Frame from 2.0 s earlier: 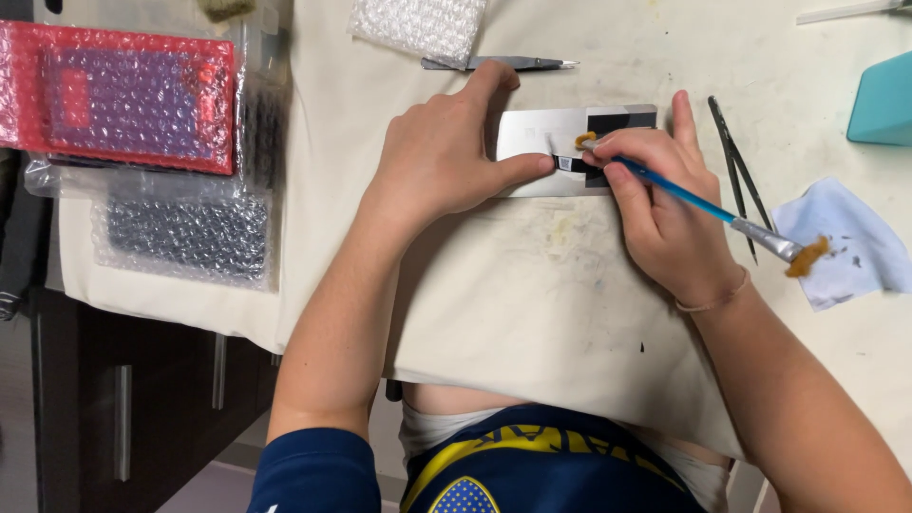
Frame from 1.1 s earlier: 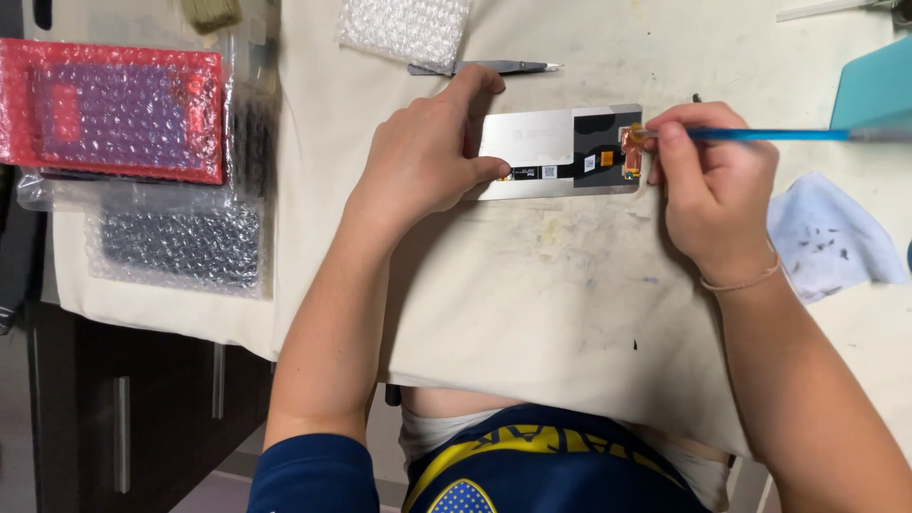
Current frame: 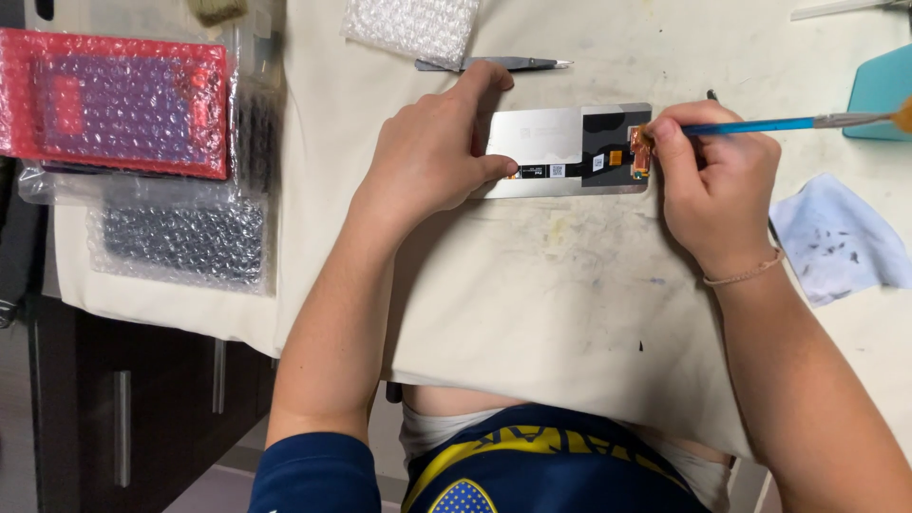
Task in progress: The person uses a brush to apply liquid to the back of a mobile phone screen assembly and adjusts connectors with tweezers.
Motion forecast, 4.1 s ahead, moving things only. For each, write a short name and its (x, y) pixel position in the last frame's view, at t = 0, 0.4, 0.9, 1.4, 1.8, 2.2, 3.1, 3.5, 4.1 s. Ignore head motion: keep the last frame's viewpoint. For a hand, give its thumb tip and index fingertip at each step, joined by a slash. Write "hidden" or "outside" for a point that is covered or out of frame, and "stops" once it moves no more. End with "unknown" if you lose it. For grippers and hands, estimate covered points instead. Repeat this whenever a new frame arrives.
blue double-ended paintbrush: (770, 125) (761, 130) (766, 132) (765, 130) (761, 94) (740, 80) (746, 95) (719, 104) (687, 99)
right hand: (670, 118)/(650, 144) (658, 142)/(644, 165) (667, 143)/(655, 165) (660, 121)/(642, 145) (658, 96)/(642, 121) (640, 91)/(631, 140) (645, 117)/(632, 151) (629, 113)/(621, 145) (607, 130)/(600, 155)

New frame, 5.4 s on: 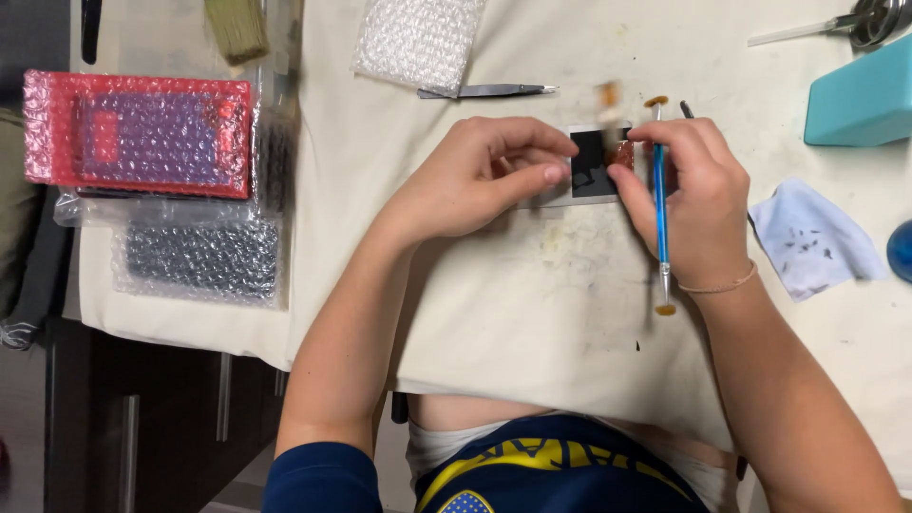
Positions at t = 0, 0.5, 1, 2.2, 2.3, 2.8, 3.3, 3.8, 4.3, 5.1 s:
blue double-ended paintbrush: (661, 207) (700, 194) (783, 167) (750, 144) (752, 137) (743, 154) (758, 148) (807, 134) (833, 142) (865, 144)
long black straight tweezers: (687, 111) (687, 111) (687, 111) (687, 111) (687, 111) (687, 111) (687, 111) (687, 111) (751, 121) (809, 117)
left hand: (563, 170)/(578, 155) (541, 203)/(537, 125) (538, 213)/(524, 141) (644, 284)/(644, 169) (647, 285)/(644, 165) (646, 287)/(644, 184) (640, 283)/(649, 183) (657, 288)/(647, 186) stops
right hand: (615, 160)/(635, 138) (644, 152)/(675, 120) (711, 124)/(782, 87) (672, 130)/(647, 145) (669, 135)/(646, 161) (672, 127)/(647, 141) (675, 152)/(652, 179) (728, 138)/(707, 181) (766, 138)/(736, 183) (813, 141)/(775, 164)

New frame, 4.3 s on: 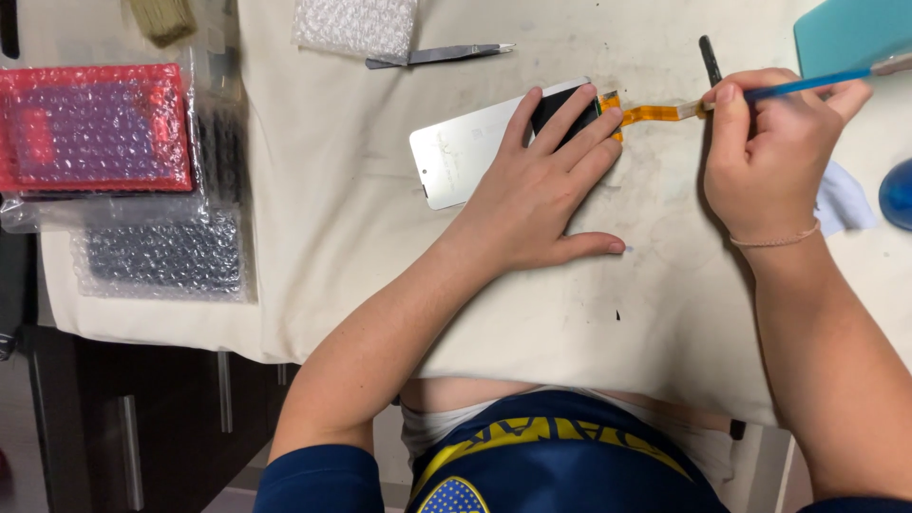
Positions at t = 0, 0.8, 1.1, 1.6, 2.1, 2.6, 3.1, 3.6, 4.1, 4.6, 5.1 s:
blue double-ended paintbrush: (812, 83) (848, 83) (794, 99) (839, 124) (703, 87) (701, 92) (696, 107) (693, 112) (682, 112) (675, 121) (671, 115)
long black straight tweezers: (711, 64) (769, 52) (728, 89) stops
left hand: (630, 252)/(614, 149) (626, 253)/(611, 150) (627, 252)/(610, 149) (548, 173)/(516, 94) (520, 193)/(492, 114) stops
right hand: (740, 85)/(712, 136) (792, 83)/(754, 113) (713, 97)/(690, 146) (783, 74)/(774, 44) (608, 86)/(601, 91) (615, 82)/(606, 90) (616, 125)/(604, 137) (615, 138)/(604, 147) (599, 129)/(585, 139) (591, 109)/(579, 106) (594, 127)/(580, 135)

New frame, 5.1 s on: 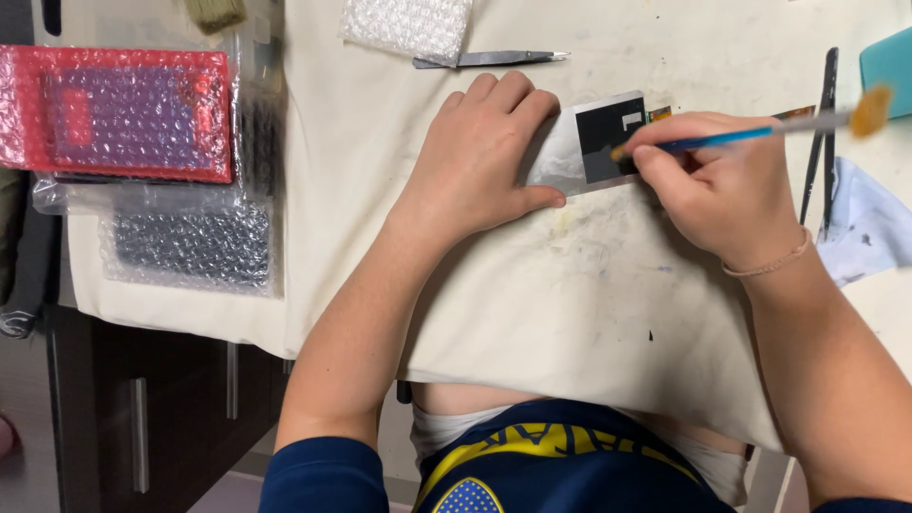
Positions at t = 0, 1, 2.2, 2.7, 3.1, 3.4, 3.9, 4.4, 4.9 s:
blue double-ended paintbrush: (730, 138) (702, 140) (679, 139) (675, 136) (686, 139) (704, 155) (671, 75) (730, 67) (683, 85)
right hand: (645, 145)/(629, 151) (628, 174)/(608, 175) (608, 154)/(590, 161) (613, 171)/(589, 182) (624, 175)/(602, 183) (614, 165)/(595, 169) (596, 106)/(587, 127) (641, 90)/(623, 107) (615, 122)/(593, 136)

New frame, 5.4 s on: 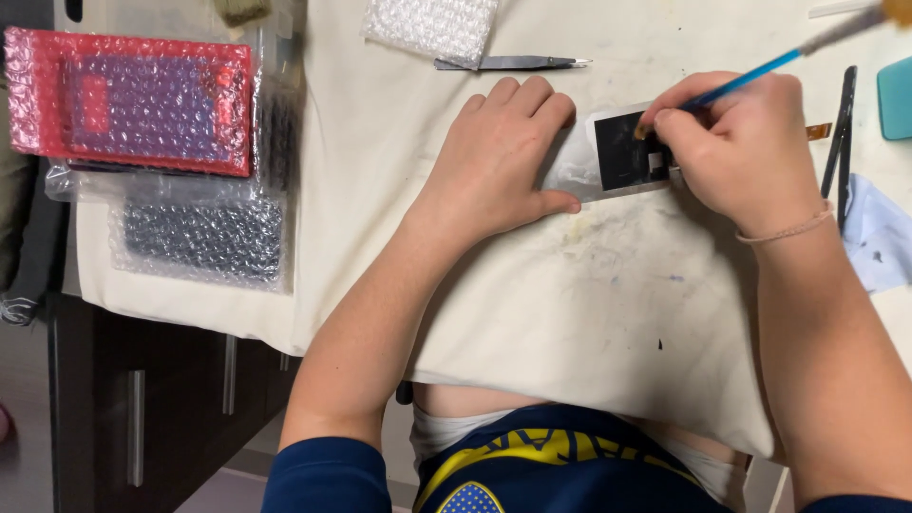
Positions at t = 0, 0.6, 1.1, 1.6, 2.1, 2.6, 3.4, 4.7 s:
blue double-ended paintbrush: (755, 73) (758, 85) (772, 154) (739, 180) (745, 170) (770, 121) (593, 166) outside
left hand: (577, 212)/(557, 130) (578, 211)/(558, 128) (577, 212)/(557, 130) (578, 213)/(556, 128) (577, 212)/(555, 129) (606, 199)/(570, 136) (580, 109)/(578, 46) (515, 85)/(527, 49)
right hand: (675, 117)/(651, 141) (681, 138)/(659, 155) (680, 170)/(658, 185) (656, 181)/(632, 189) (661, 172)/(639, 178) (671, 138)/(638, 169) (590, 210)/(622, 231) outside

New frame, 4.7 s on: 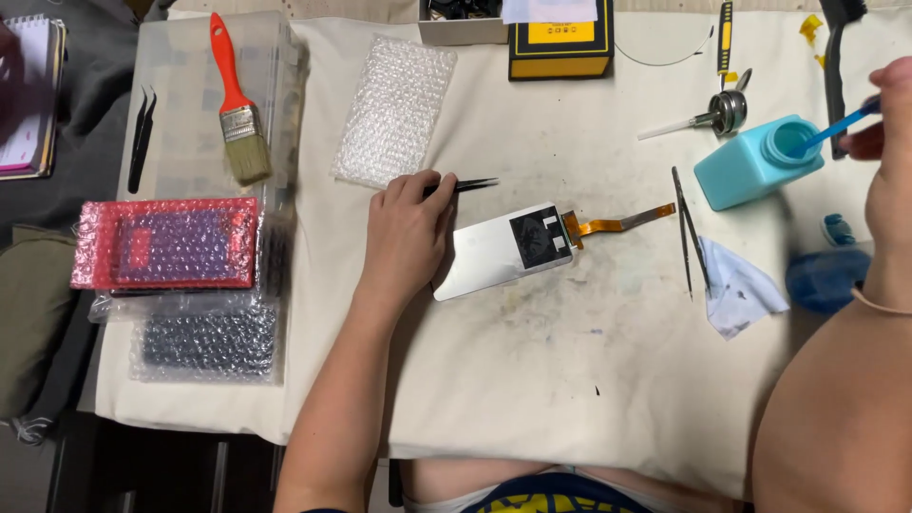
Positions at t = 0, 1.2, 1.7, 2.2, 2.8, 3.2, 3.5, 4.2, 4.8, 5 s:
blue double-ended paintbrush: (841, 125) hidden hidden hidden (622, 178) (626, 174) (609, 190) (590, 207) (622, 225) (635, 220)
phone screen assembly with flex cable: (499, 251) (501, 248) (499, 250) (521, 251) (528, 251) stops
left hand: (446, 203)/(451, 180) (419, 299)/(432, 233) (428, 304)/(424, 236) (454, 302)/(448, 242) (457, 282)/(434, 274) stops

